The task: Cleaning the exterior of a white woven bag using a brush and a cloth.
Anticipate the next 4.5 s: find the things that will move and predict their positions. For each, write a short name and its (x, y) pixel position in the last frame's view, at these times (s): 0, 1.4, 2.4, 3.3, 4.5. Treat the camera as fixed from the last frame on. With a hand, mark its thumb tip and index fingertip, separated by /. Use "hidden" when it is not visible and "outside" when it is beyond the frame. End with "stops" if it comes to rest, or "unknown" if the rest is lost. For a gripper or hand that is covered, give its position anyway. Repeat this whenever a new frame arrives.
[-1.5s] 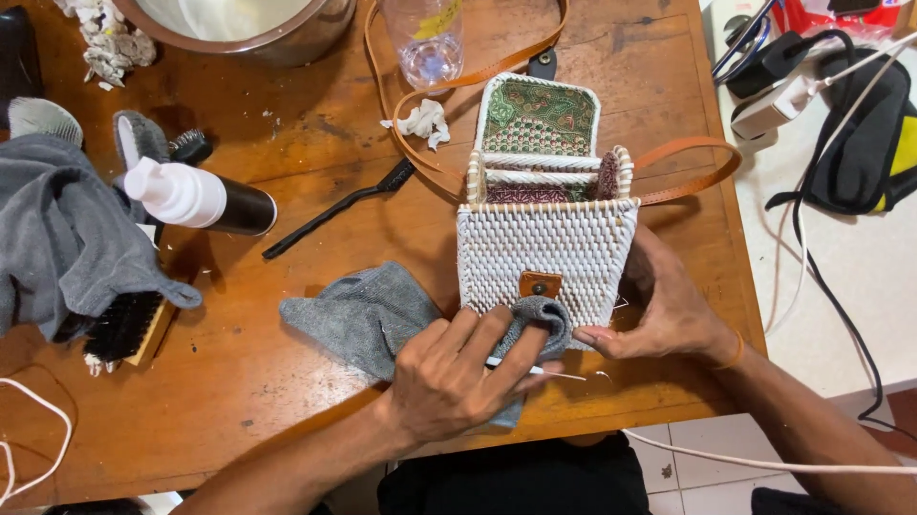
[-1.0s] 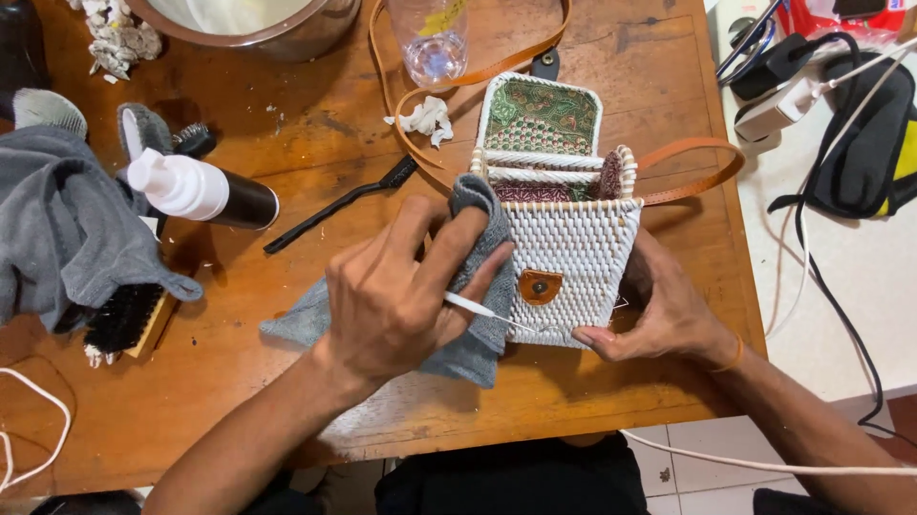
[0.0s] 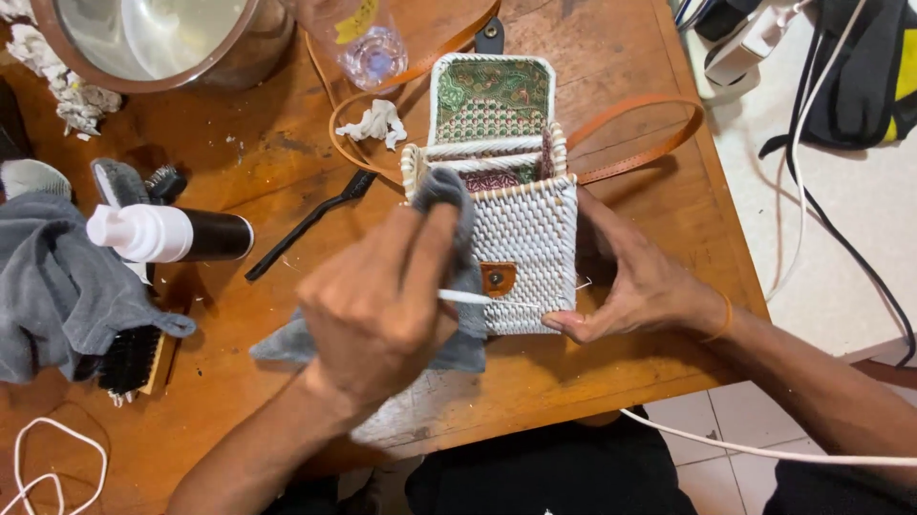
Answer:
small grey microfiber cloth: (408, 293) (494, 286) (538, 283) (328, 397) (321, 384)
white-handled metal pick: (453, 296) (539, 246) (565, 233) (323, 278) (333, 271)
left hand: (465, 245)/(459, 227) (554, 231)/(543, 228) (571, 195)/(564, 188) (343, 284)/(336, 269) (121, 71)/(91, 55)
right hand: (555, 327)/(549, 186) (553, 324)/(560, 186) (554, 320)/(552, 175) (557, 303)/(556, 170) (558, 337)/(536, 179)

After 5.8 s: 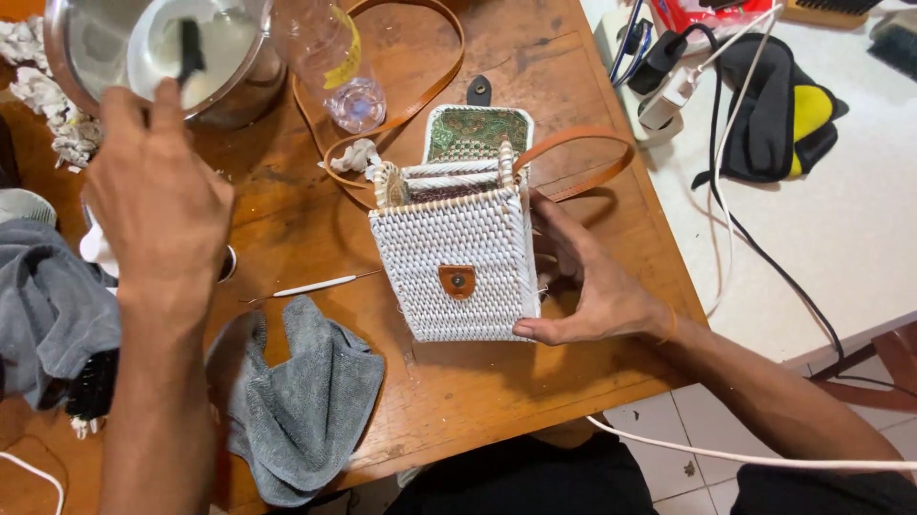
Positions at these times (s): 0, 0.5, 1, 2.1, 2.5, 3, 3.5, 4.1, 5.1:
white woven bag with leather strap: (458, 246) (453, 240) (455, 237) (456, 235) (455, 232) (458, 230) (452, 227) (465, 231) (458, 232)
black toothbrush-style brush: (182, 83) (181, 79) (199, 93) (408, 205) (407, 254) (435, 262) (436, 257) (418, 222) (422, 248)
left hand: (177, 131)/(165, 102) (196, 150)/(169, 82) (192, 150)/(156, 84) (502, 223)/(483, 216) (522, 257)/(495, 253) (534, 255)/(500, 257) (522, 257)/(506, 259) (525, 214)/(495, 220) (532, 251)/(493, 255)

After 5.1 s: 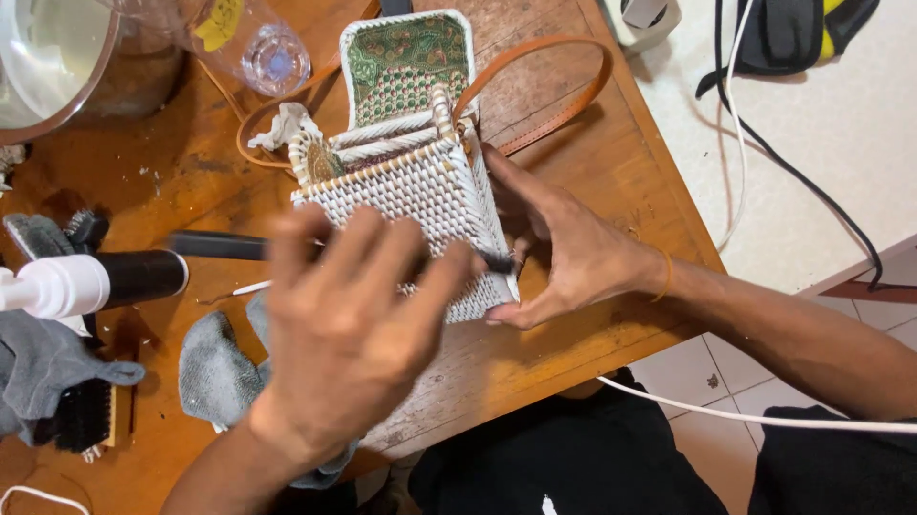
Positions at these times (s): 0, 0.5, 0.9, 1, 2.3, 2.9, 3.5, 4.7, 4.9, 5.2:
white woven bag with leather strap: (407, 212) (406, 211) (401, 208) (404, 212) (405, 209) (401, 211) (406, 205) (403, 213) (398, 217) (380, 234)
small grey microfiber cloth: (241, 381) (241, 381) (241, 381) (241, 381) (241, 381) (241, 381) (241, 381) (265, 388) (274, 410) (352, 372)
black toothbrush-style brush: (344, 253) (354, 270) (324, 264) (376, 285) (370, 256) (386, 273) (305, 224) (195, 208) stops
left hand: (483, 235)/(436, 246) (490, 250)/(439, 258) (494, 265)/(443, 292) (494, 264)/(445, 293) (486, 258)/(432, 271) (504, 279)/(454, 302) (448, 230)/(403, 244) (321, 387)/(303, 364) (307, 443)/(291, 425) (462, 402)/(463, 384)
right hand: (492, 324)/(471, 142) (491, 326)/(473, 144) (491, 328)/(477, 151) (490, 332)/(475, 149) (487, 334)/(473, 150) (484, 338)/(466, 148) (484, 326)/(471, 143) (480, 311)/(485, 140) (470, 318)/(487, 156) (442, 367)/(459, 169)

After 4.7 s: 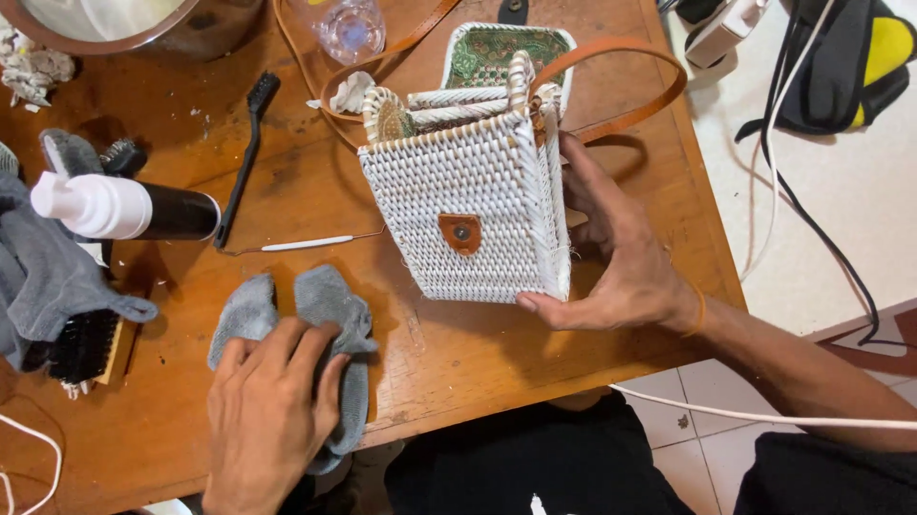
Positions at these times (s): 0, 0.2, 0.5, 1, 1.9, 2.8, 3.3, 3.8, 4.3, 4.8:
white woven bag with leather strap: (467, 195) (464, 198) (452, 208) (427, 196) (453, 200) (443, 189) (449, 193) (463, 188) (478, 197) (484, 194)
small grey microfiber cloth: (301, 343) (328, 357) (434, 323) (438, 288) (451, 254) (394, 343) (374, 334) (335, 345) (304, 348) (247, 373)
left hand: (346, 354)/(331, 329) (347, 399)/(332, 380) (519, 375)/(528, 356) (530, 311)/(519, 315) (462, 274)/(438, 214) (503, 324)/(518, 294) (505, 344)/(496, 350) (463, 390)/(431, 366) (407, 321)/(370, 346) (352, 340)/(308, 344)
right hand: (521, 301)/(562, 139) (508, 307)/(566, 151) (483, 347)/(543, 158) (490, 312)/(529, 170) (493, 303)/(535, 153) (539, 348)/(538, 151) (513, 276)/(526, 146) (525, 260)/(516, 157) (537, 264)/(518, 204) (542, 263)/(539, 182)

